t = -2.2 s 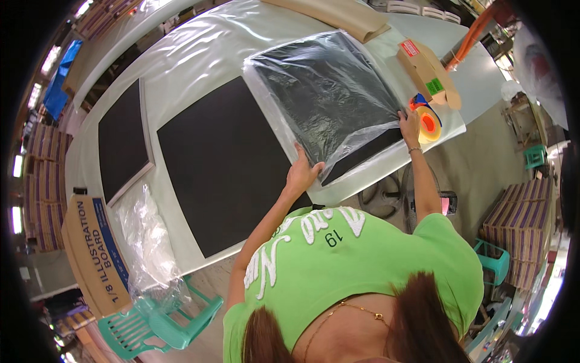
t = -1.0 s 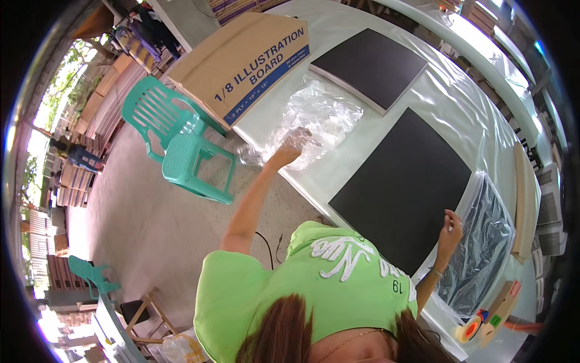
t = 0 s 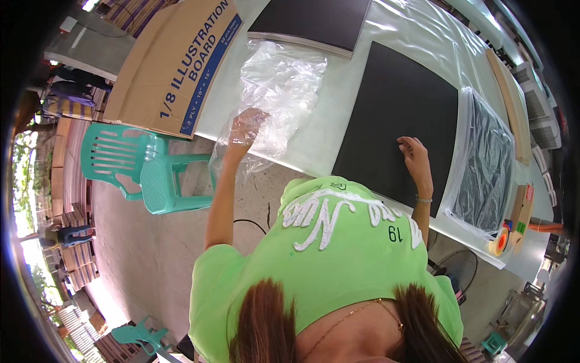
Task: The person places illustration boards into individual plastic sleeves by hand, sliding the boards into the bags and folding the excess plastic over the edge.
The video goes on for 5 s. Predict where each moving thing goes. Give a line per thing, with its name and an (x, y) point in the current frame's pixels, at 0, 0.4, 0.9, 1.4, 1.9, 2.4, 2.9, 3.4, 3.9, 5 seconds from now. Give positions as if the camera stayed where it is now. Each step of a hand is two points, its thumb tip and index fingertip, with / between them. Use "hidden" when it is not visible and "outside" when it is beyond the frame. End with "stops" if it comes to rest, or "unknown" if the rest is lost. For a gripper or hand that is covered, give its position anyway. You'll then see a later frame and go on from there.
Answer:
clear plastic sleeve: (276, 98) (276, 100) (276, 105) (267, 112) (223, 119) (314, 99) (326, 112) (353, 98) (380, 123) (376, 145)
left hand: (261, 124)/(264, 121) (252, 136)/(252, 132) (236, 139)/(233, 129) (203, 145)/(204, 144) (187, 94)/(194, 76) (319, 87)/(316, 77) (285, 112)/(292, 91) (270, 55)/(282, 61) (335, 96)/(338, 98) (318, 98)/(320, 81)
right hand: (403, 146)/(402, 141) (394, 154)/(393, 149) (388, 150)/(386, 143) (374, 142)/(372, 136) (283, 130)/(271, 101) (396, 56)/(381, 47) (423, 92)/(415, 86) (446, 119)/(439, 119) (448, 148)/(446, 152) (453, 167)/(449, 178)

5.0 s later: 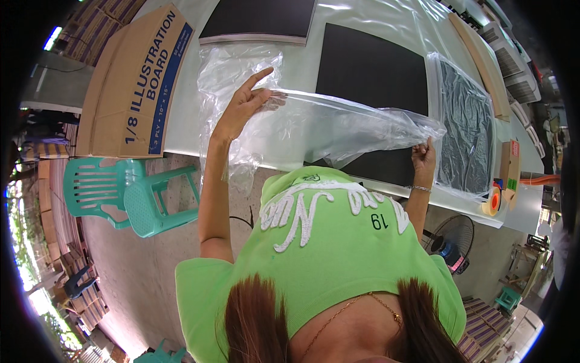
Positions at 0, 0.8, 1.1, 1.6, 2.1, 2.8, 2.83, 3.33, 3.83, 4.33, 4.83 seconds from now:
clear plastic sleeve: (344, 127) (345, 125) (355, 126) (318, 119) (330, 113) (357, 143) (358, 143) (372, 143) (416, 130) (424, 113) (379, 140)
left hand: (272, 92)/(273, 74) (307, 114)/(296, 75) (324, 129)/(310, 77) (310, 124)/(301, 72) (307, 96)/(300, 73) (272, 129)/(292, 128) (268, 128)/(289, 126) (268, 91)/(290, 84) (297, 119)/(331, 125) (292, 93)/(314, 85) (260, 54)/(284, 50)
right hand: (430, 136)/(428, 147) (391, 102)/(393, 88) (323, 128)/(307, 110) (336, 115)/(339, 109) (374, 88)/(373, 84) (433, 125)/(417, 118) (430, 128)/(415, 120) (451, 157)/(441, 138) (486, 144)/(472, 121) (503, 146)/(492, 119) (445, 172)/(430, 189)

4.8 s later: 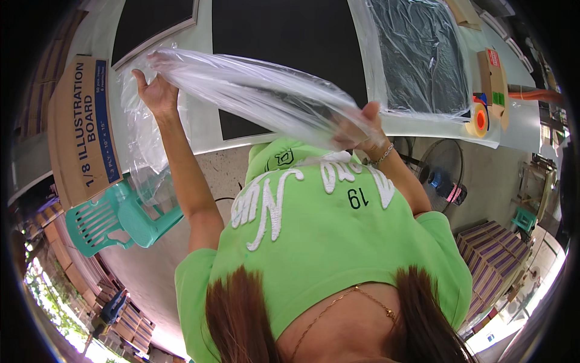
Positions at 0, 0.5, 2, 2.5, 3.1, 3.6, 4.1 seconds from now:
black-and-white illustration board: (288, 50) (288, 50) (286, 72) (278, 36) (268, 13) (290, 11) (301, 2)
clear plastic sleeve: (263, 93) (294, 126) (290, 140) (271, 82) hidden hidden hidden
left hand: (133, 73)/(150, 55) (218, 141)/(217, 131) (208, 148)/(213, 128) (131, 104)/(130, 85) unknown
right hand: (373, 98)/(353, 125) (379, 124)/(379, 123) (385, 143)/(374, 118) (453, 96)/(453, 74) unknown

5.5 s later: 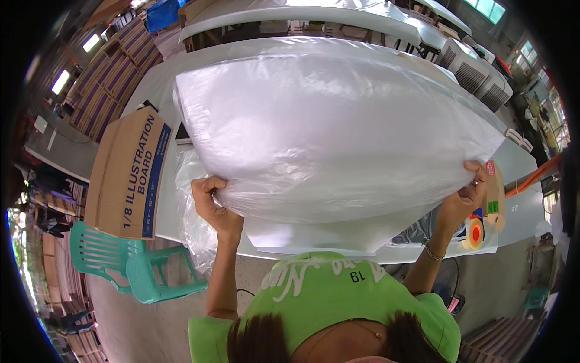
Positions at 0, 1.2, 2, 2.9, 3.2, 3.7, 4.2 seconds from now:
black-and-white illustration board: (331, 154) (320, 188) (320, 202) (320, 191) (322, 171) (410, 166) (421, 185)
clear plastic sleeve: (331, 136) (319, 159) (320, 202) (320, 191) (322, 171) (410, 166) (421, 185)
left hand: (233, 184)/(223, 184) (249, 199)/(252, 178) (244, 251)/(247, 239) (239, 246)/(244, 235) (262, 224)/(258, 213) (358, 225)/(353, 204) (392, 247)/(383, 221)
right hand: (447, 174)/(469, 163) (391, 202)/(386, 177) (390, 262)/(380, 240) (389, 243)/(383, 237) (380, 211)/(376, 211) (456, 225)/(460, 221) (464, 231)/(465, 232)

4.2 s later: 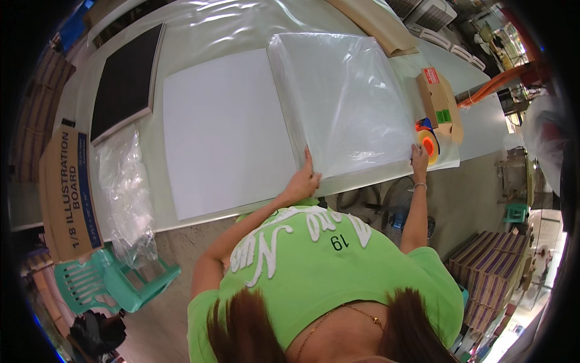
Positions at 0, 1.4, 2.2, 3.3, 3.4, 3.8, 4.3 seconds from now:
left hand: (320, 176)/(303, 149) (139, 244)/(132, 238) (146, 195)/(140, 188) (136, 195)/(129, 185) (135, 194)/(131, 184) (132, 197)/(130, 192) (127, 200)/(125, 194)
right hand: (414, 146)/(416, 146) (262, 118)/(257, 115) (144, 181)/(140, 181) (174, 192)/(166, 192) stops

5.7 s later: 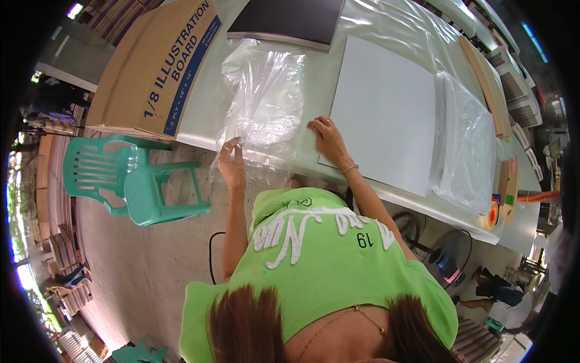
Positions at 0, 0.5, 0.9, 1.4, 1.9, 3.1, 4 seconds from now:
clear plastic sleeve: (263, 102) (250, 118) (226, 157) (177, 282) (336, 193) (402, 153) (414, 153)
left hand: (238, 145)/(237, 140) (217, 186)/(221, 178) (182, 242)/(174, 227) (111, 354)/(82, 339) (349, 132)/(338, 86) (347, 86)/(353, 108) (374, 145)/(374, 148)
right hand: (317, 130)/(312, 123) (273, 127)/(269, 113) (251, 111)/(250, 97) (254, 87)/(253, 79) (350, 122)/(320, 103) (451, 156)/(445, 153) (386, 154)/(389, 134)

